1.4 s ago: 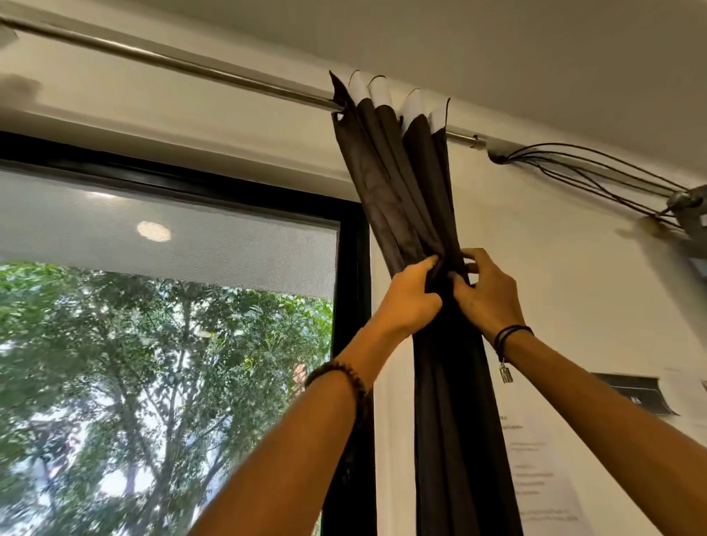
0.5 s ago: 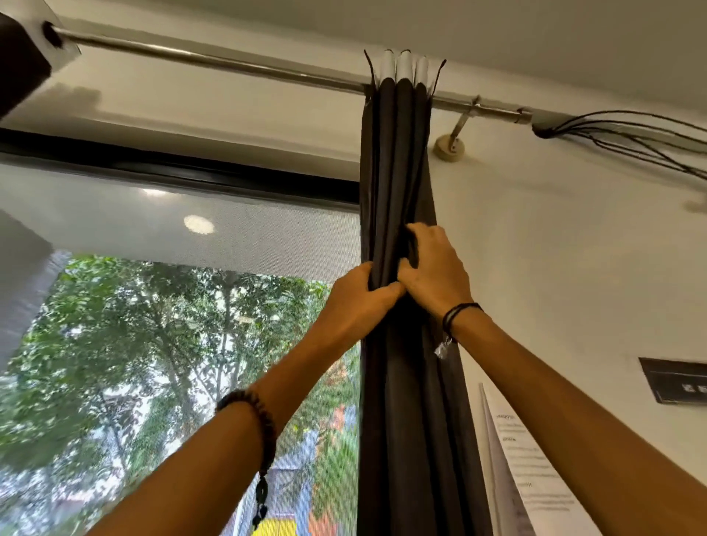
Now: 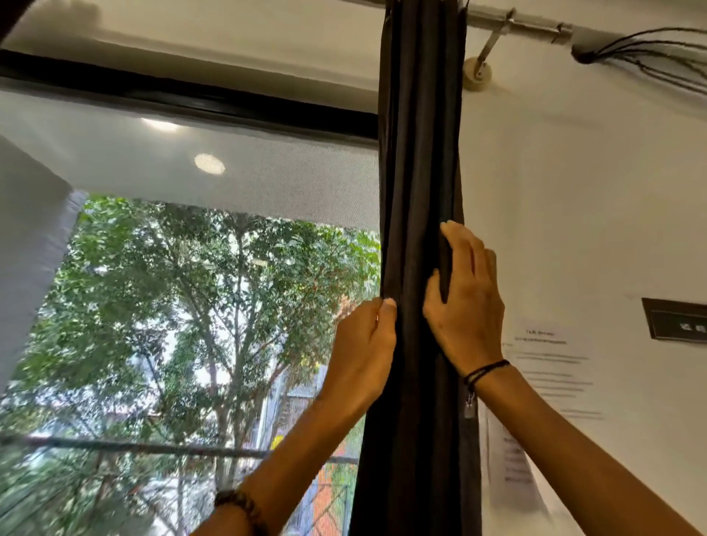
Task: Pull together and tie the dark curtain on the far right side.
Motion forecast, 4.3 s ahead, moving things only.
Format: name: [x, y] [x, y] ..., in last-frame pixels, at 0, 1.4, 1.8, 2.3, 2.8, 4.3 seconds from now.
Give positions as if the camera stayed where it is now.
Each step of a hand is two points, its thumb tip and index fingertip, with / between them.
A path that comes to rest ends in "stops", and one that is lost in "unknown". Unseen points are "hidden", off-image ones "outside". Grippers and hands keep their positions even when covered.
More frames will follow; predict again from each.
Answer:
dark curtain: [420, 276] outside outside outside outside outside
left hand: [389, 295]/[393, 333] outside outside outside outside outside
right hand: [441, 274]/[447, 226] outside outside outside outside outside

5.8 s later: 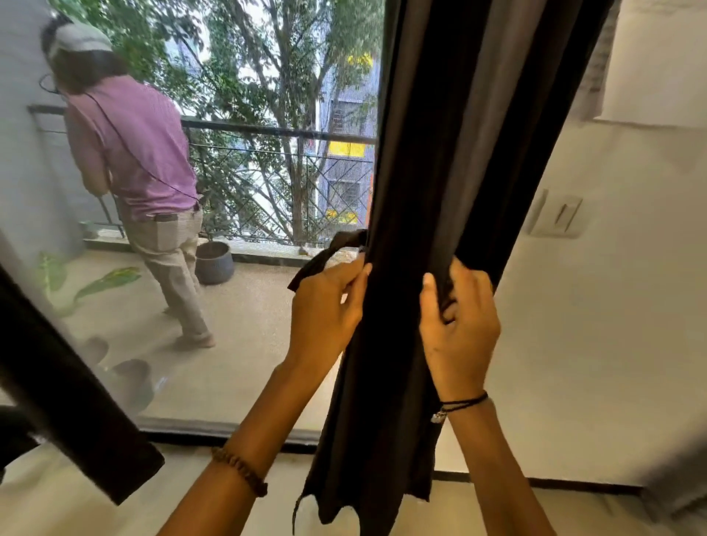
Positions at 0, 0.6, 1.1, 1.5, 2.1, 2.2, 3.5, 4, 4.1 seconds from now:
dark curtain: [425, 243] [448, 245] [442, 241] [434, 246] [444, 227] [432, 229] [427, 240] [420, 234] [419, 238]
dark fabric tie strap: [324, 256] [359, 260] [361, 244] [343, 235] [327, 229] [328, 229] [348, 233] [340, 233] [336, 233]
left hand: [364, 267]/[373, 254] [390, 284]/[400, 252] [406, 262]/[409, 266] [372, 248]/[364, 276] [353, 244]/[354, 251] [353, 243]/[353, 252] [370, 249]/[373, 263] [361, 248]/[366, 265] [355, 248]/[361, 255]
right hand: [437, 278]/[448, 259] [404, 284]/[410, 259] [366, 310]/[387, 264] [434, 258]/[484, 232] [434, 272]/[440, 253] [459, 265]/[470, 244] [444, 259]/[471, 231] [444, 268]/[471, 258] [449, 264]/[478, 249]

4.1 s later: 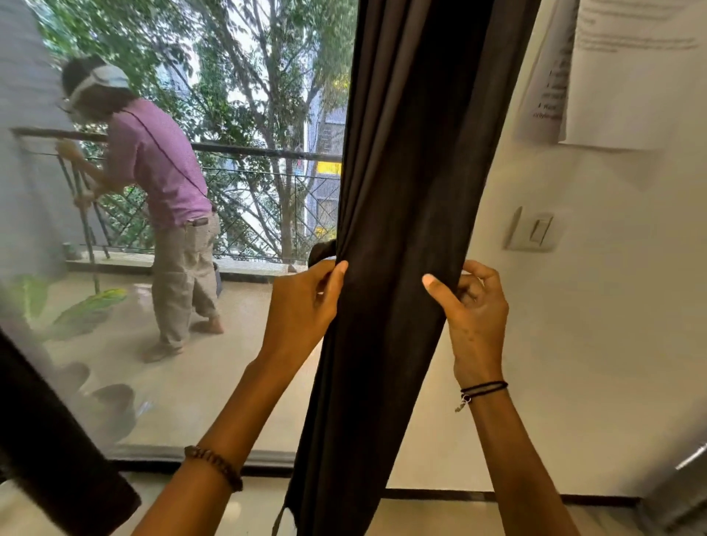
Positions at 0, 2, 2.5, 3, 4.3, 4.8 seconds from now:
dark curtain: [400, 254] [409, 228] [415, 236] [403, 233] [407, 217] [422, 224]
dark fabric tie strap: [321, 251] [352, 281] [359, 287] [354, 267] [391, 290] [428, 267]
left hand: [340, 265]/[346, 272] [421, 290]/[424, 284] [430, 311]/[452, 316] [420, 305]/[435, 316] [375, 276]/[360, 232] [384, 289]/[406, 264]
right hand: [429, 278]/[456, 264] [400, 307]/[392, 334] [408, 251]/[362, 259] [393, 268]/[383, 262] [411, 280]/[413, 271] [402, 269]/[412, 240]

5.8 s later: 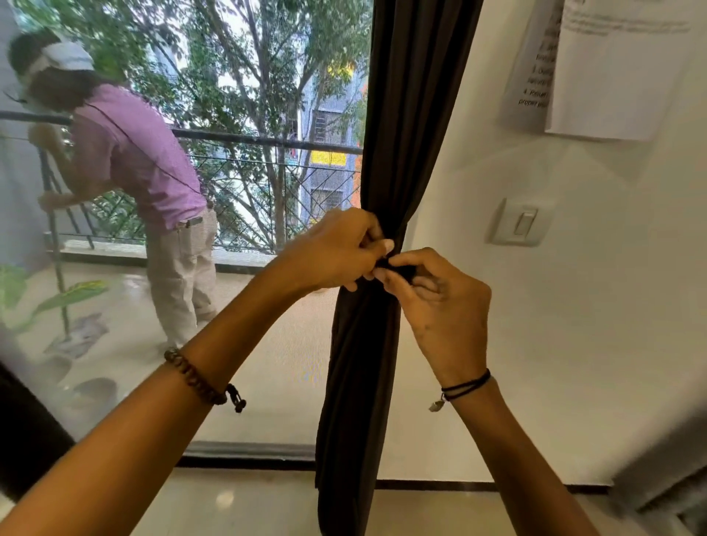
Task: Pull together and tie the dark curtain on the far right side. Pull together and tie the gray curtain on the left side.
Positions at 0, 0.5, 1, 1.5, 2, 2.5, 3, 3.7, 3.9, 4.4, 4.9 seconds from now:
dark fabric tie strap: [389, 263] [398, 270] [383, 245] [383, 239] [368, 244] [386, 245] [379, 259] [388, 244] [384, 228] [384, 228] hidden
left hand: [390, 241]/[379, 250] [385, 236]/[380, 240] [387, 268]/[385, 252] [370, 249]/[367, 224] [378, 246]/[369, 245] [394, 243]/[378, 261] [364, 240]/[360, 243] [359, 233]/[364, 251] [397, 273]/[402, 296] [517, 278]/[514, 284] outside
right hand: [384, 271]/[393, 260] [406, 284]/[413, 284] [403, 220]/[402, 215] [390, 217]/[398, 217] [382, 270]/[388, 258] [380, 260]/[402, 251] [391, 267]/[392, 306] [422, 269]/[426, 299] [416, 280]/[410, 296] [520, 279]/[515, 285] outside

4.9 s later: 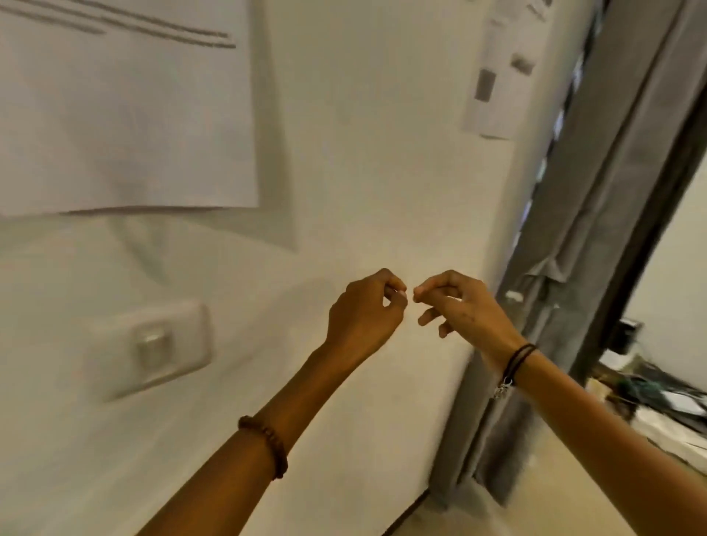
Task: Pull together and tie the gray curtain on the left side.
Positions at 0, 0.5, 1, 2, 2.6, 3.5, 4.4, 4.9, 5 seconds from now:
gray curtain: [569, 254] [569, 254] [569, 254] outside [672, 39] [664, 34] [672, 21] outside outside
left hand: [403, 288]/[402, 287] [575, 209]/[571, 210] [631, 124]/[626, 118] outside outside outside outside outside outside
right hand: [420, 289]/[419, 292] [572, 217]/[574, 219] [644, 134]/[646, 136] outside outside outside outside outside outside

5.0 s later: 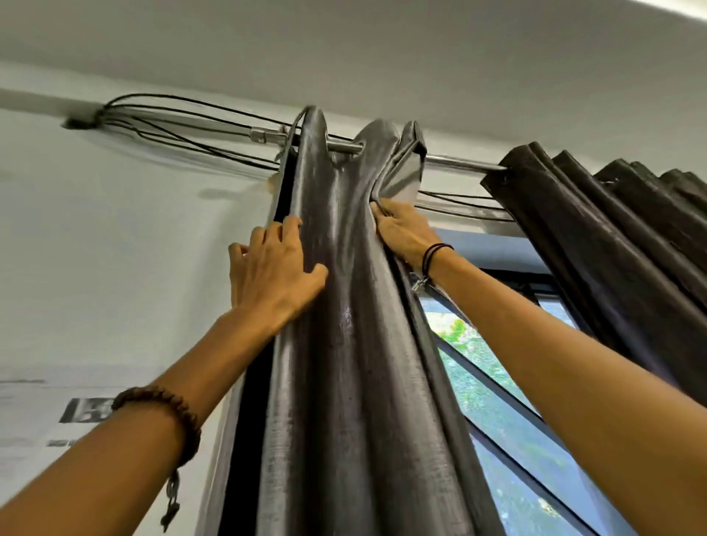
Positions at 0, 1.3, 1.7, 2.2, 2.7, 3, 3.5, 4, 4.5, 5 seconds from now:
gray curtain: [348, 320] [308, 353] [301, 442] outside outside outside hidden hidden hidden hidden
left hand: [323, 261]/[298, 219] [281, 350]/[270, 371] [262, 527]/[258, 520] outside unknown
right hand: [372, 202]/[369, 222] [262, 302]/[304, 272] [271, 444]/[303, 388] outside/[303, 531] unknown

